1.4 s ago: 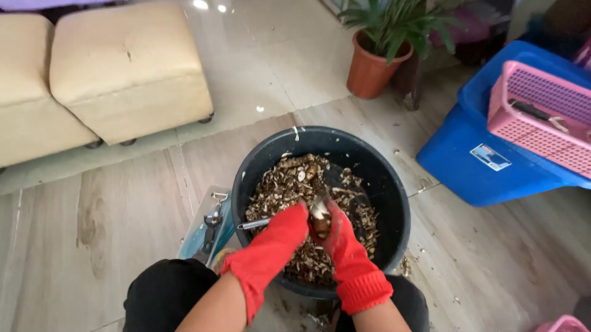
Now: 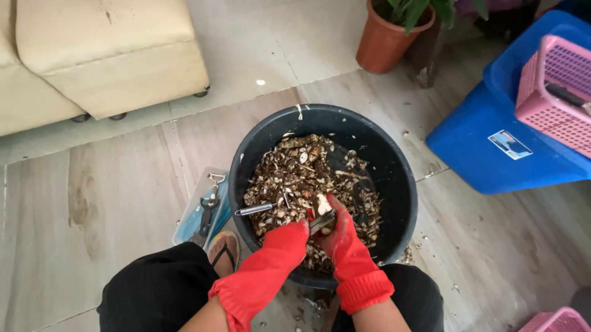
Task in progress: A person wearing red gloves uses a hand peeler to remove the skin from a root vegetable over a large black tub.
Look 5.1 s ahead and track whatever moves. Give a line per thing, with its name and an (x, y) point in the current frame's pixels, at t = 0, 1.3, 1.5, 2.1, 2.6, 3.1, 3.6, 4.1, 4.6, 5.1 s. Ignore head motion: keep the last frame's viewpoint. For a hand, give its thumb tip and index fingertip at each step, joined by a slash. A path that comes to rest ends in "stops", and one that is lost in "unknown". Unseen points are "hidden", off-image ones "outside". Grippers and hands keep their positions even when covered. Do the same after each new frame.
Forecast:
pale root vegetable: (324, 210) (318, 220) (319, 212) (314, 216) (313, 217) (317, 215) (317, 214) (319, 209) (317, 201) (316, 207)
yellow-handled peeler: (317, 224) (307, 209) (302, 204) (296, 202) (297, 199) (300, 200) (313, 211) (311, 206) (318, 204) (294, 228)
left hand: (303, 237)/(303, 223) (303, 217)/(291, 211) (292, 217)/(287, 194) (284, 223)/(275, 199) (287, 191)/(276, 212) (289, 214)/(287, 184) (298, 235)/(300, 196) (311, 218)/(299, 194) (322, 210)/(310, 200) (302, 195)/(305, 202)
right hand: (327, 195)/(320, 203) (319, 196)/(311, 205) (323, 191)/(313, 200) (318, 195)/(307, 206) (317, 196)/(306, 207) (322, 193)/(310, 202) (332, 196)/(324, 190) (327, 189)/(314, 185) (329, 196)/(320, 187) (328, 188)/(312, 194)

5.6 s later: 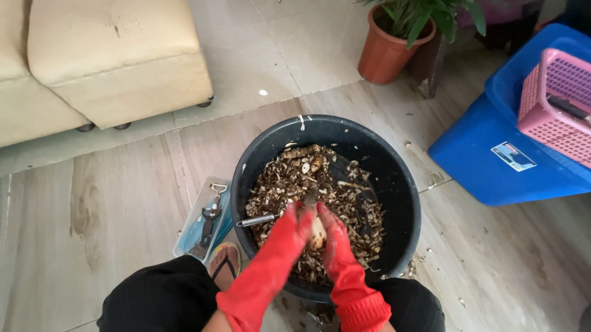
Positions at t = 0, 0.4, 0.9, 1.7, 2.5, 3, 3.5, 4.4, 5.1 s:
pale root vegetable: (317, 231) (322, 216) (322, 229) (322, 219) (321, 231) (322, 221) (323, 226) (325, 226) (330, 228)
yellow-handled peeler: (307, 205) (322, 235) (317, 209) (318, 232) (315, 210) (315, 229) (315, 217) (315, 231) (319, 229)
left hand: (316, 190)/(309, 207) (324, 245)/(307, 210) (322, 220)/(306, 212) (322, 243)/(309, 208) (316, 218)/(314, 207) (317, 240)/(306, 205) (320, 220)/(307, 194) (316, 244)/(302, 199) (319, 241)/(310, 195)
right hand: (320, 205)/(305, 209) (333, 199)/(317, 203) (334, 201)/(323, 205) (330, 198)/(316, 202) (311, 224)/(310, 207) (327, 200)/(308, 199) (328, 201)/(316, 216) (327, 209)/(311, 208) (329, 215)/(316, 237)

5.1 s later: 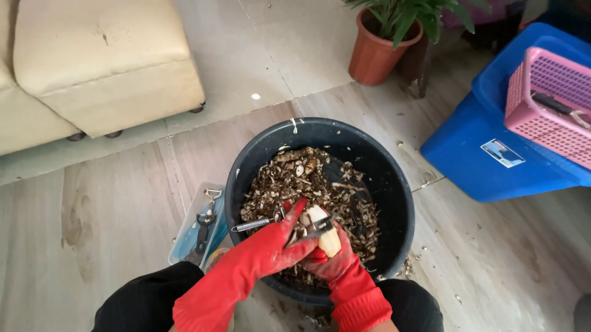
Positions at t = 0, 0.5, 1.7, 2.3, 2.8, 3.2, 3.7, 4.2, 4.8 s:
pale root vegetable: (324, 231) (330, 233) (326, 229) (325, 227) (330, 224) (339, 217) (334, 210) (341, 190) (341, 191)
yellow-handled peeler: (312, 231) (314, 219) (297, 217) (311, 207) (313, 219) (312, 203) (309, 195) (333, 219) (333, 202)
left hand: (312, 243)/(303, 198) (315, 227)/(318, 204) (301, 217)/(310, 199) (317, 209)/(307, 191) (315, 229)/(307, 190) (313, 215)/(320, 183) (310, 201)/(320, 181) (338, 225)/(320, 183) (337, 208)/(333, 187)
right hand: (323, 217)/(311, 239) (331, 210)/(318, 237) (338, 204)/(310, 227) (331, 202)/(314, 205) (335, 206)/(321, 209) (331, 196)/(316, 204) (333, 185)/(303, 197) (352, 172)/(336, 167) (354, 180)/(341, 174)

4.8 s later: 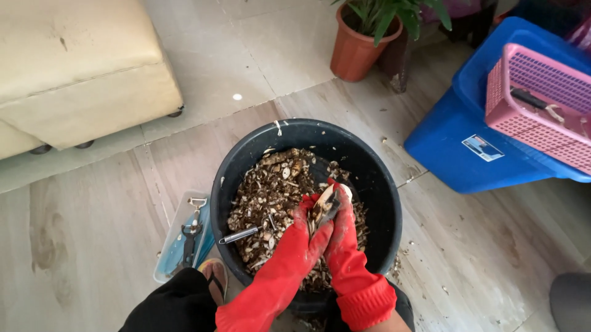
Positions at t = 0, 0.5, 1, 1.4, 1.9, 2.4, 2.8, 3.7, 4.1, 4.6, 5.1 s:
yellow-handled peeler: (322, 215) (325, 222) (309, 218) (331, 228) (316, 208) (316, 208) (328, 219) (332, 231) (330, 228) (319, 207) (322, 214)
left hand: (327, 222)/(322, 198) (328, 231)/(319, 196) (318, 213)/(318, 212) (335, 238)/(315, 192) (318, 216)/(316, 207) (321, 218)/(320, 207) (329, 230)/(327, 204) (332, 247)/(315, 198) (331, 241)/(315, 202) (320, 219)/(314, 210) (322, 224)/(321, 206)
right hand: (343, 189)/(329, 183) (344, 184)/(328, 180) (346, 188)/(327, 189) (354, 188)/(334, 189) (342, 190)/(326, 193) (340, 187)/(320, 186) (350, 185)/(325, 182) (341, 194)/(333, 185) (341, 190)/(327, 186) (329, 192)/(314, 195) (332, 191)/(318, 188)

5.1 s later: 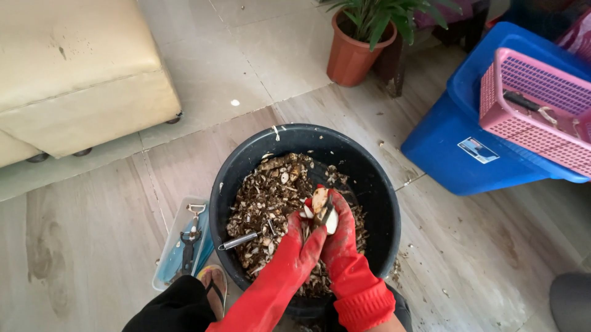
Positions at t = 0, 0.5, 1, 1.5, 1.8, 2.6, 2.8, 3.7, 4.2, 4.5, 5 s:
pale root vegetable: (324, 209) (323, 204) (325, 207) (316, 207) (305, 206) (312, 203) (313, 205) (317, 207) (313, 209) (304, 231) (311, 221)
yellow-handled peeler: (321, 218) (322, 222) (330, 234) (319, 217) (300, 209) (301, 224) (310, 228) (311, 230) (315, 227) (295, 210) (282, 216)
left hand: (322, 228)/(321, 210) (324, 235)/(311, 194) (331, 249)/(315, 204) (320, 230)/(307, 202) (305, 221)/(300, 211) (301, 227)/(286, 191) (309, 241)/(295, 203) (311, 242)/(306, 205) (315, 237)/(296, 200) (304, 221)/(289, 195) (286, 224)/(260, 197)
right hand: (331, 194)/(317, 191) (343, 186)/(312, 188) (332, 191)/(320, 183) (324, 191)/(315, 184) (312, 193)/(309, 183) (321, 185)/(301, 183) (324, 189)/(311, 181) (325, 186)/(310, 181) (329, 189)/(304, 186) (307, 200)/(298, 200) (314, 197)/(313, 198)

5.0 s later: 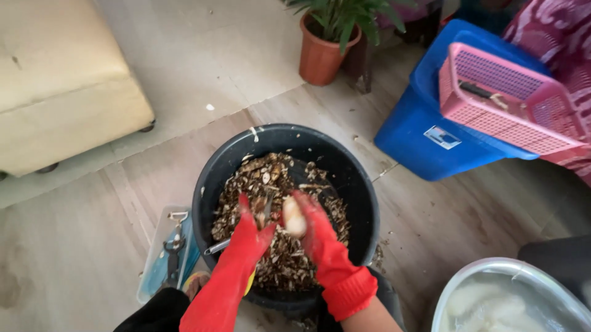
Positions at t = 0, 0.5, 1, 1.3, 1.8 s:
pale root vegetable: (294, 216) (309, 210) (313, 212) (337, 206) (381, 304)
yellow-handled peeler: (265, 214) (268, 223) (261, 250) (268, 234) (257, 231)
left hand: (270, 221)/(242, 198) (277, 223)/(254, 201) (272, 225)/(268, 221) (272, 219)/(265, 194) (266, 232)/(263, 245)
right hand: (295, 192)/(294, 193) (309, 193)/(309, 195) (322, 190)/(313, 197) (345, 188)/(340, 191) (390, 286)/(384, 289)

